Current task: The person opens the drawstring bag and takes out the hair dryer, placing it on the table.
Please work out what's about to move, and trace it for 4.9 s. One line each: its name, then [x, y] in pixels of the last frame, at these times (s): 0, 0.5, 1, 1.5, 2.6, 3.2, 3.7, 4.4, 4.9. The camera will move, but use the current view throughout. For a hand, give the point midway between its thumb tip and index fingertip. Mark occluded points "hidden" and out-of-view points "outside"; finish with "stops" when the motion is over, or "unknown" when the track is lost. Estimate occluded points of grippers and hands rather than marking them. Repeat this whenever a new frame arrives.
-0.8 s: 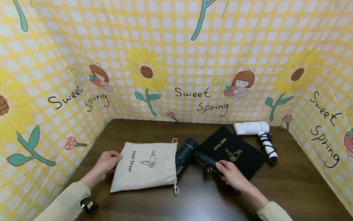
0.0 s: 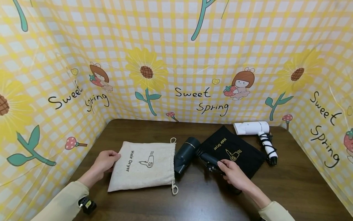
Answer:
dark green hair dryer: [196, 155] [197, 155] [197, 154] [198, 153] [196, 148] [192, 141] [190, 136] [188, 133] [186, 134]
left hand: [115, 155] [114, 155] [113, 154] [112, 154] [114, 153] [129, 165] stops
right hand: [210, 162] [212, 161] [213, 162] [214, 163] [210, 157] [202, 154] [196, 149] [191, 144] [187, 144]

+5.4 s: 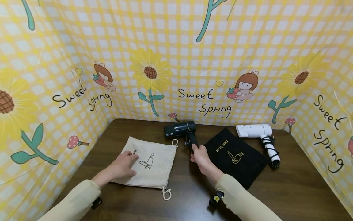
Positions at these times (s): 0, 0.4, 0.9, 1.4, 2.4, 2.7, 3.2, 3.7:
right hand: [187, 145] [186, 146] [186, 147] [185, 149] [184, 153] [185, 153] [196, 156] [205, 163]

